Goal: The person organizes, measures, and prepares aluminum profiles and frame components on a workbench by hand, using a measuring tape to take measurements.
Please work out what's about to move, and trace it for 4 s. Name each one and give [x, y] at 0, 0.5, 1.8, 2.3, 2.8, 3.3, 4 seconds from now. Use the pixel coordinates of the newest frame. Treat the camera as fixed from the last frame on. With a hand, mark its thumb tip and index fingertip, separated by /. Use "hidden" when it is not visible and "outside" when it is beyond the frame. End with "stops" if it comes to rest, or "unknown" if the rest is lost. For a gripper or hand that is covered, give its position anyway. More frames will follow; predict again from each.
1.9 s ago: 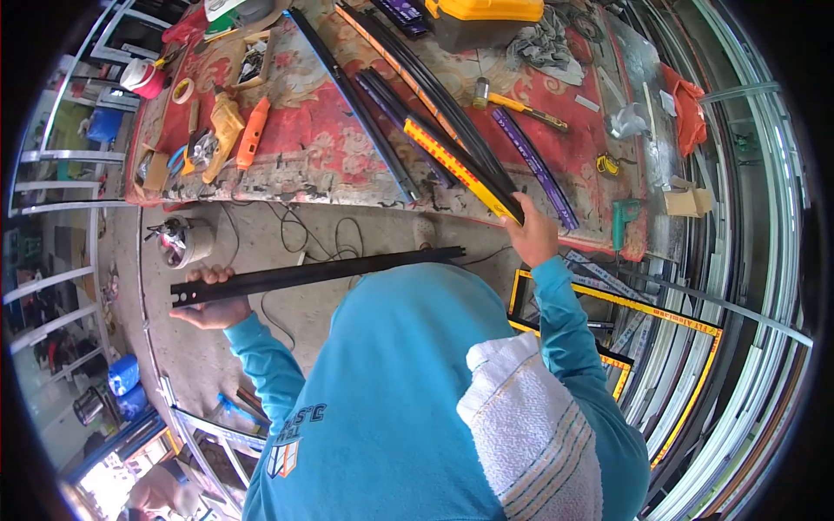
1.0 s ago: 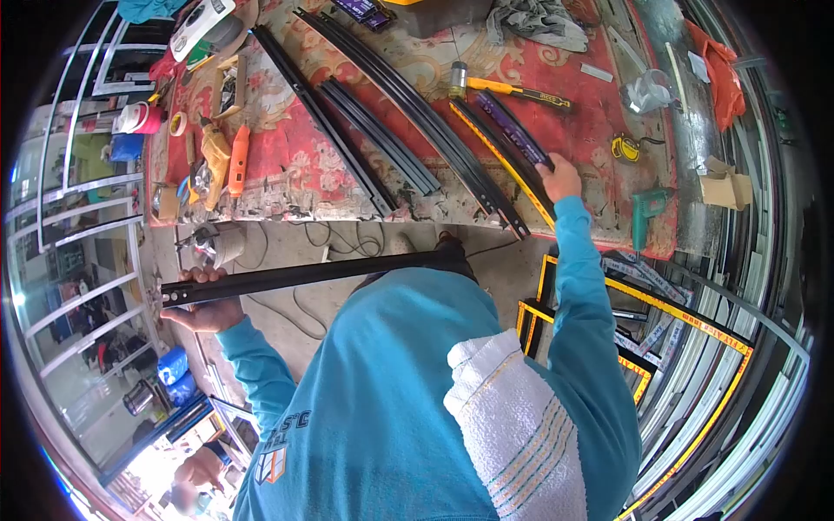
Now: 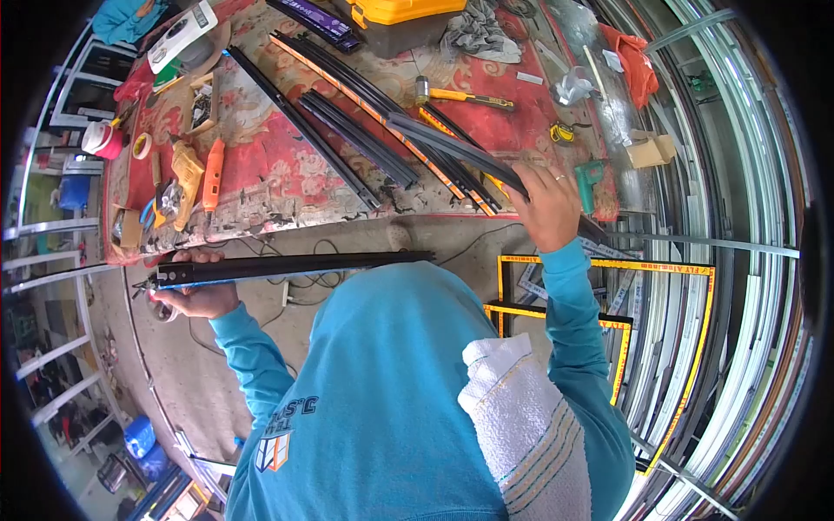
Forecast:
long black aluminum profile with blue film: [292, 264] [277, 273] [289, 266] [289, 266] [284, 264] [276, 259] [252, 262]
short black aluminum profile with purple film: [502, 172] [478, 187] [516, 164] [517, 164] [509, 166] [503, 160] [370, 195]
left hand: [153, 302]/[181, 255] [154, 313]/[179, 267] [157, 306]/[183, 258] [160, 307]/[185, 258] [160, 302]/[186, 256] [155, 298]/[184, 250] [174, 280]/[226, 232]
right hand: [511, 189]/[520, 165] [513, 197]/[511, 189] [527, 179]/[504, 167] [545, 172]/[500, 158] [525, 176]/[493, 157] [519, 165]/[493, 159] [420, 227]/[404, 161]

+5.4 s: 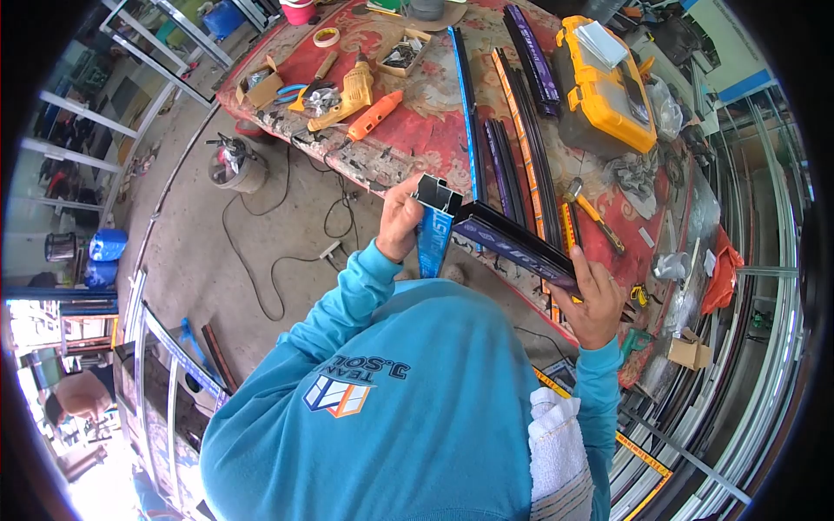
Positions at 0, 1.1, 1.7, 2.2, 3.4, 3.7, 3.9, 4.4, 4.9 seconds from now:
long black aluminum profile with blue film: [434, 234] [438, 256] [443, 268] [441, 266] [424, 250] [436, 238] [430, 234] [449, 238] [444, 246]
short black aluminum profile with purple film: [524, 247] [561, 294] [567, 297] [566, 298] [572, 282] [540, 255] [566, 237] [543, 238] [532, 253]
left hand: [408, 207]/[447, 195] [459, 288]/[467, 248] [464, 299]/[475, 265] [461, 296]/[472, 264] [445, 284]/[453, 248] [436, 249]/[432, 219] [445, 240]/[436, 220] [444, 248]/[445, 229] [439, 253]/[438, 237]
right hand: [557, 287]/[578, 247] [588, 305]/[570, 270] [590, 304]/[576, 274] [586, 308]/[573, 277] [583, 297]/[562, 268] [574, 285]/[580, 253] [574, 281]/[589, 252] [565, 275]/[576, 244] [556, 280]/[564, 248]

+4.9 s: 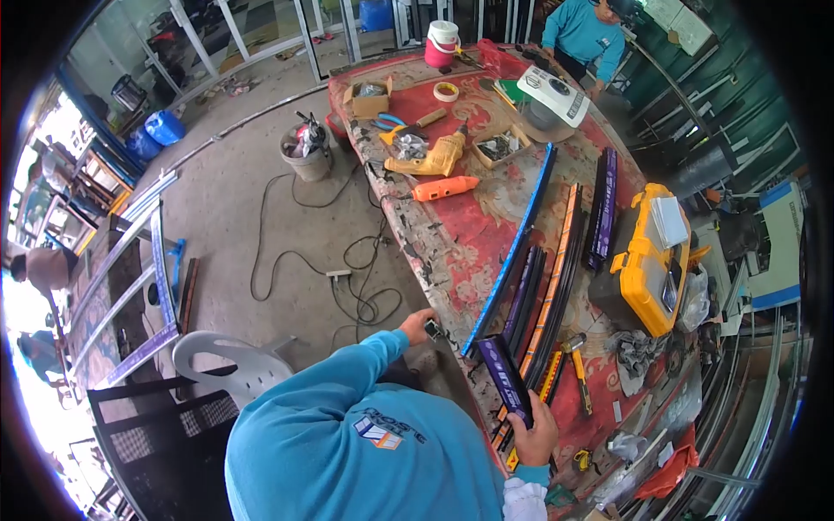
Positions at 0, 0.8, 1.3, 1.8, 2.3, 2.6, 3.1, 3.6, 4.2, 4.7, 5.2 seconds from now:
short black aluminum profile with purple film: [507, 382] [481, 371] [479, 362] [482, 368] [486, 343] [471, 340] [328, 318] [285, 203] [402, 100] [425, 85] [407, 51]
left hand: [429, 336]/[436, 322] [427, 338]/[426, 311] [436, 350]/[438, 331] [436, 351]/[437, 318] [413, 339]/[406, 316] [390, 317]/[387, 310] [302, 303]/[336, 330] [268, 215]/[287, 217] [387, 90]/[413, 111] [416, 83]/[418, 99] [414, 46]/[413, 56]
right hand: [514, 414]/[536, 392] [483, 408]/[506, 388] [483, 403]/[505, 381] [491, 405]/[511, 381] [499, 372]/[510, 350] [493, 364]/[501, 345] [337, 328]/[327, 307] [323, 281]/[328, 253] [436, 197]/[449, 178] [452, 160]/[462, 147] [417, 95]/[425, 88]

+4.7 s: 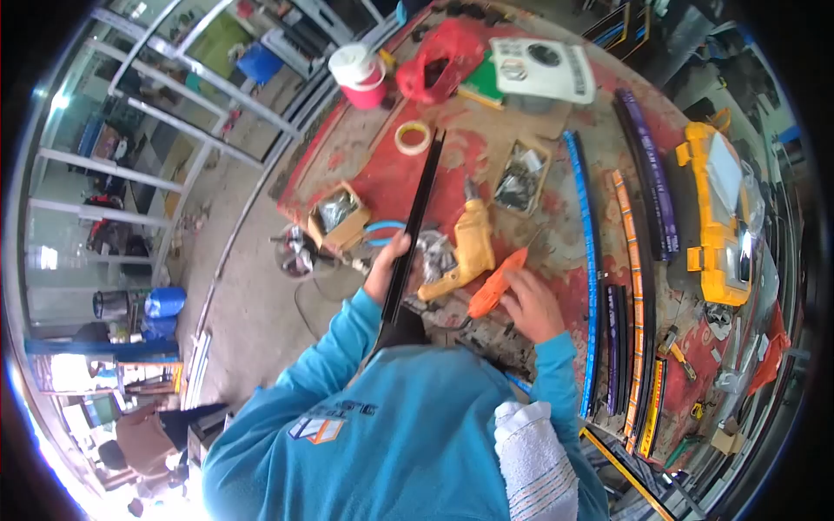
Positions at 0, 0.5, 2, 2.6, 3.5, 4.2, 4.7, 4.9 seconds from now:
short black aluminum profile with purple film: [414, 224] [347, 167] [476, 250] [489, 262] [497, 266] [507, 253] [511, 253] [496, 247]
pair of short black aluminum profiles with purple film: [615, 349] [615, 349] [615, 349] [620, 346] [623, 347] [635, 345] [621, 328] [622, 317]
left hand: [404, 237]/[421, 249] [347, 154]/[356, 165] [488, 248]/[493, 263] [505, 267]/[503, 274] [506, 269]/[502, 279] [514, 269]/[509, 274] [520, 264]/[517, 282] [500, 261]/[499, 268]
right hand: [507, 298]/[509, 269] [415, 241]/[413, 214] [561, 341]/[571, 323] [617, 372]/[637, 365] [621, 378]/[642, 364] [616, 381]/[636, 367] [640, 324]/[616, 318] [647, 304]/[630, 297]

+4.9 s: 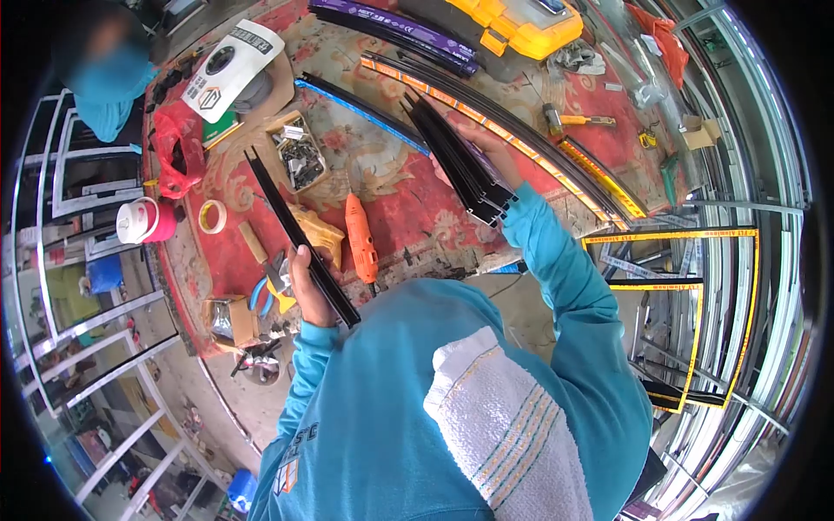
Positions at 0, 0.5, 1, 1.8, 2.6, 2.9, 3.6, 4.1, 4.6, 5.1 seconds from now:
short black aluminum profile with purple film: [298, 237] [299, 253] [323, 252] [388, 182] [498, 179] [512, 188] [509, 180] [393, 209] [318, 232] [280, 233]
pair of short black aluminum profiles with purple film: [459, 159] [464, 160] [480, 189] [431, 177] [506, 166] [519, 176] [515, 164] [397, 183] [340, 203] [287, 194]
left hand: [301, 248]/[314, 249] [300, 257]/[317, 258] [319, 248]/[337, 245] [407, 195]/[406, 181] [411, 249]/[414, 237] [395, 262]/[394, 252] [384, 274]/[383, 264] [396, 187]/[396, 182] [297, 221]/[315, 209] [239, 219]/[256, 207]
right hand: [461, 127]/[439, 140] [460, 147]/[450, 158] [481, 204]/[478, 188] [423, 182]/[407, 189] [521, 199]/[536, 168] [559, 161]/[567, 150] [541, 204]/[544, 182] [447, 229]/[441, 179] [366, 209]/[354, 204] [302, 207]/[296, 193]

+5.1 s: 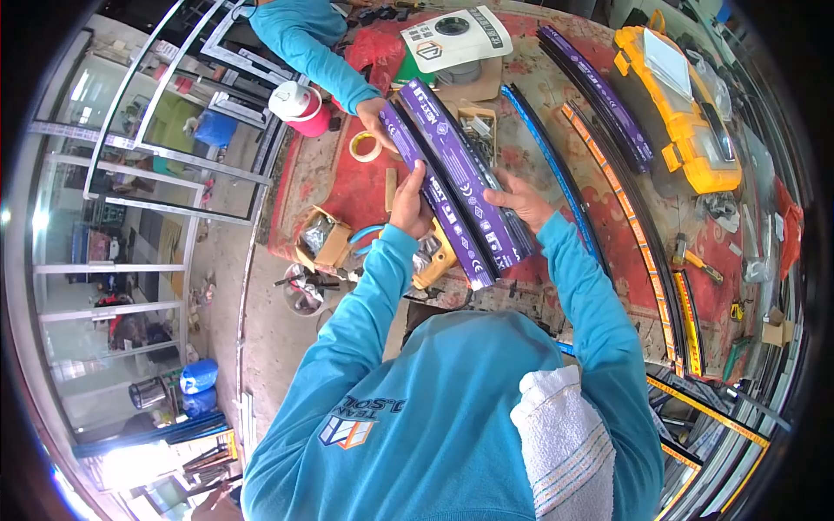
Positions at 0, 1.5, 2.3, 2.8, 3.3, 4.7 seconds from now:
short black aluminum profile with purple film: [438, 198] [401, 141] hidden hidden hidden hidden
pair of short black aluminum profiles with purple film: [469, 172] [435, 128] hidden hidden hidden hidden
left hand: [420, 162]/[437, 163] [402, 161]/[430, 153] unknown
right hand: [487, 190]/[478, 176] [452, 165]/[451, 143] [514, 225]/[505, 202] [520, 245]/[513, 224] [503, 243]/[495, 221] [407, 181]/[413, 155]

